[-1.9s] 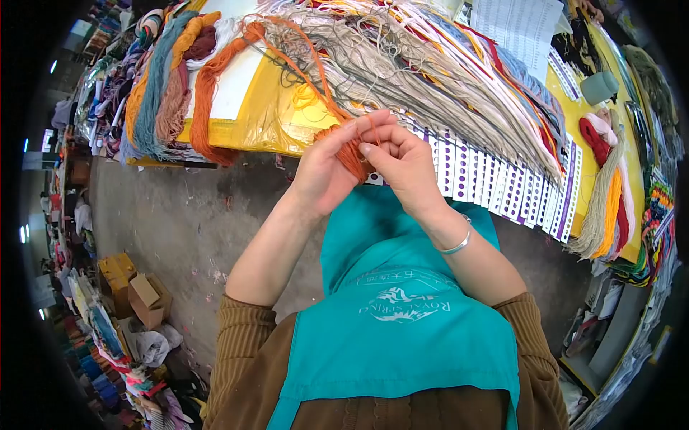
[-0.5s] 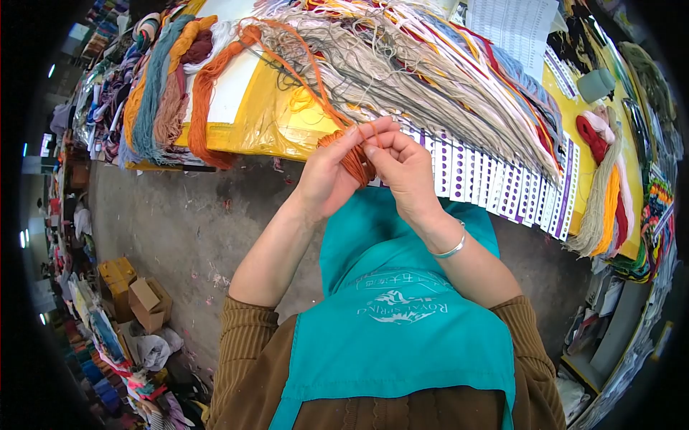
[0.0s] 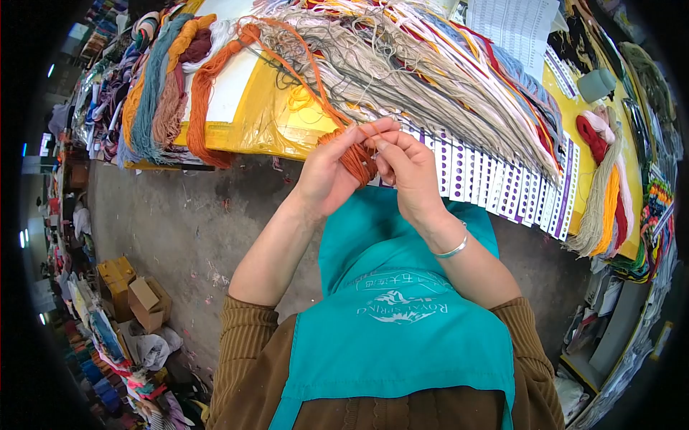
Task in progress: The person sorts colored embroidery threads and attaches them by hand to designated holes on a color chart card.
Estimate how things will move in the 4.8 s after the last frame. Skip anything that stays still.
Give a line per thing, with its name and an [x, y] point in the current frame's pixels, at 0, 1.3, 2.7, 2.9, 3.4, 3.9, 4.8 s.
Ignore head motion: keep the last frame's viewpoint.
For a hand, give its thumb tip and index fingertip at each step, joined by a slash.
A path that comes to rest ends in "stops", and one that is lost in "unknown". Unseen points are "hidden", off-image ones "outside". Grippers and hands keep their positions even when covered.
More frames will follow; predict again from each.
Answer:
orange thread bundle: [355, 161] [357, 162] [221, 209] [164, 221] [348, 139] [352, 131] [335, 120]
orange thread strand: hidden hidden [614, 145] [597, 145] [502, 154] [496, 153] [494, 151]
left hand: [351, 124]/[390, 124] [364, 126]/[397, 126] [136, 205]/[140, 205] [177, 161]/[184, 143] [386, 141]/[381, 151] [381, 136]/[388, 137] [370, 130]/[374, 136]

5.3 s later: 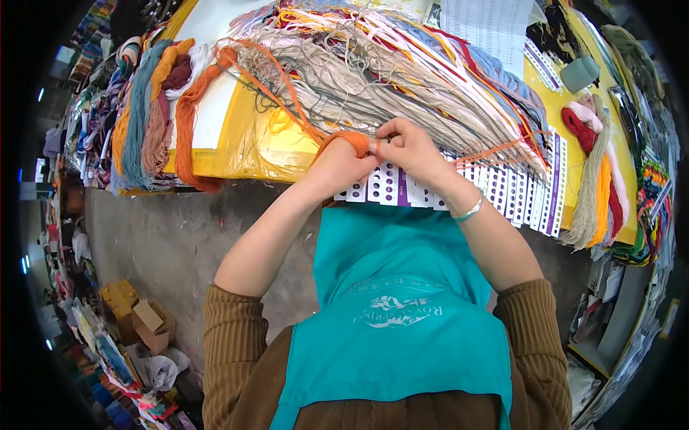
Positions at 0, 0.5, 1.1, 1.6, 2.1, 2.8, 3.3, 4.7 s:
orange thread bundle: [347, 141] [222, 144] [291, 160] [336, 184] [320, 162] [320, 158] [275, 195] [345, 160]
orange thread strand: [484, 154] [287, 113] hidden hidden hidden hidden hidden hidden
orange thread strand: hidden hidden hidden [363, 153] [362, 156] [364, 154] [390, 155] [493, 166]
left hand: [377, 159]/[379, 163] [193, 63]/[186, 73] [275, 117]/[314, 107] [339, 143]/[371, 138] [359, 160]/[366, 138] [362, 160]/[367, 138] [200, 153]/[201, 158] [382, 162]/[377, 168]
right hand: [373, 145]/[380, 139] [381, 159]/[382, 141] [374, 156]/[374, 143] [383, 161]/[380, 161] [377, 164]/[377, 166] [378, 163]/[376, 165] [446, 115]/[429, 120] [393, 181]/[387, 154]

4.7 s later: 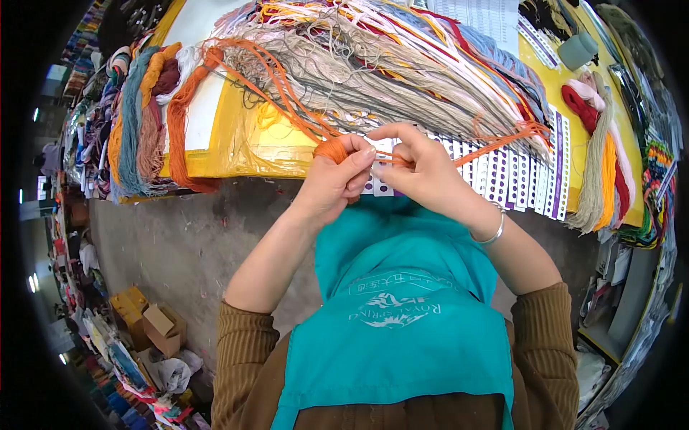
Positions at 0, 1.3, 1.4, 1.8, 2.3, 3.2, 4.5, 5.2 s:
orange thread bundle: [331, 150] [317, 136] [331, 140] [357, 132] [220, 142] [337, 189] [312, 159] [311, 159]
orange thread strand: [490, 147] [491, 145] [491, 146] [495, 145] [286, 102] hidden hidden hidden
left hand: [370, 149]/[366, 156] [352, 143]/[356, 147] [369, 147]/[373, 154] [388, 147]/[384, 154] [172, 49]/[181, 46] [331, 147]/[369, 137] [342, 162]/[351, 142] [343, 157]/[348, 140]
right hand: [383, 169]/[376, 141] [381, 148]/[391, 139] [375, 147]/[391, 138] [381, 139]/[386, 133] [394, 152]/[391, 132] [343, 172]/[343, 170] [364, 166]/[366, 167] [365, 165]/[365, 165]

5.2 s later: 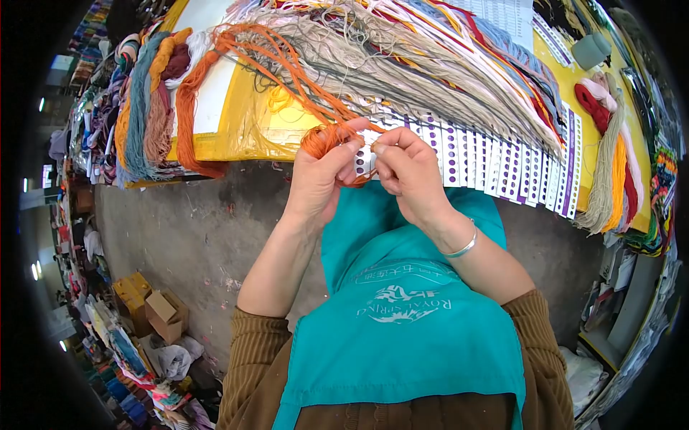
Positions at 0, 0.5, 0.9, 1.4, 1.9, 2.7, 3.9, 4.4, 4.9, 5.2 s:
orange thread bundle: [323, 141] [287, 176] [208, 223] [306, 148] [353, 132] [374, 121] [359, 164] [237, 137] [353, 157] [346, 157]
orange thread strand: hidden [440, 118] [559, 133] [530, 146] [528, 153] [526, 153] [513, 148] [318, 96] hidden hidden
left hand: [356, 140]/[362, 123] [187, 152]/[187, 156] [136, 225]/[137, 228] [361, 148]/[375, 131] [390, 132]/[400, 134] [414, 130]/[415, 132] [390, 112]/[385, 122] [213, 31]/[221, 29] [348, 108]/[392, 106] [345, 114]/[379, 108]
right hand: [379, 148]/[379, 149] [533, 60]/[533, 87] unknown

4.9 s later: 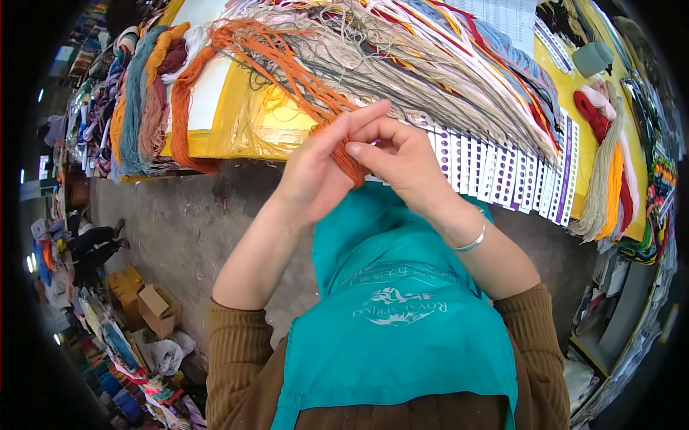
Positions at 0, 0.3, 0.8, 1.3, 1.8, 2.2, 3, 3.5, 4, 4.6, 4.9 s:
orange thread bundle: [344, 161] [337, 161] [323, 135] [348, 157] [354, 163] [335, 138] [264, 176] [211, 216] [376, 141] [380, 133] [390, 128]
orange thread strand: hidden [369, 125] [369, 129] [370, 128] [370, 129] [372, 132] [460, 116] [602, 156] [536, 157] stops
left hand: [341, 111]/[387, 109] [337, 118]/[373, 111] [364, 139]/[366, 113] [350, 121]/[373, 110] [355, 130]/[376, 115] [366, 144]/[371, 117] [171, 161]/[173, 165] [134, 192]/[138, 180] [422, 155]/[425, 152] [408, 137]/[413, 139] [424, 140]/[424, 136]
right hand: [359, 145]/[356, 144] [387, 140]/[381, 137] [384, 143]/[382, 146] [375, 142]/[371, 138] [382, 142]/[383, 143] [382, 144]/[384, 143] [558, 59]/[561, 79] unknown

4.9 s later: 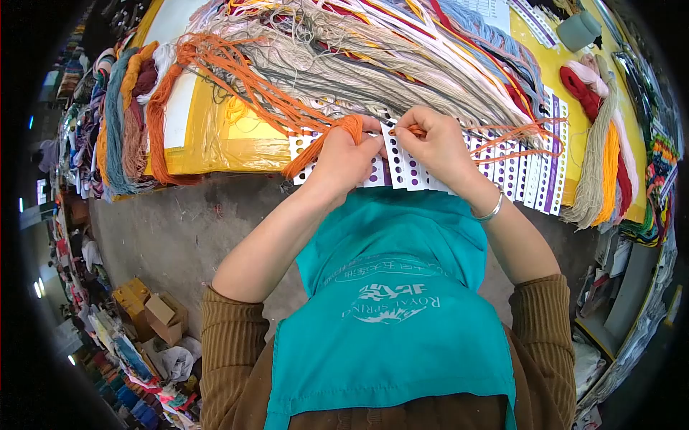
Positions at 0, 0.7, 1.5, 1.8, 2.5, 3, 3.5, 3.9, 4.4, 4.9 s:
orange thread bundle: [344, 129] [352, 135] [210, 141] [209, 124] [299, 171] [287, 151] [287, 148] [281, 141] [309, 169] [290, 146]
orange thread strand: [511, 142] [506, 141] [281, 101] hidden hidden hidden hidden hidden hidden hidden
left hand: [381, 138]/[383, 133] [385, 141]/[390, 156] [165, 70]/[164, 80] [189, 71]/[208, 57] [292, 137]/[322, 113] [316, 147]/[318, 113] [316, 153]/[319, 113] [301, 156]/[319, 118] [297, 133]/[334, 117] [317, 151]/[327, 119]
right hand: [402, 131]/[404, 130] [385, 137]/[397, 124] [398, 136]/[396, 119] [398, 137]/[397, 119] [340, 145]/[340, 143] [343, 143]/[342, 147] [342, 143]/[341, 143] [339, 148]/[336, 147] [325, 157]/[326, 157] [338, 151]/[340, 152]

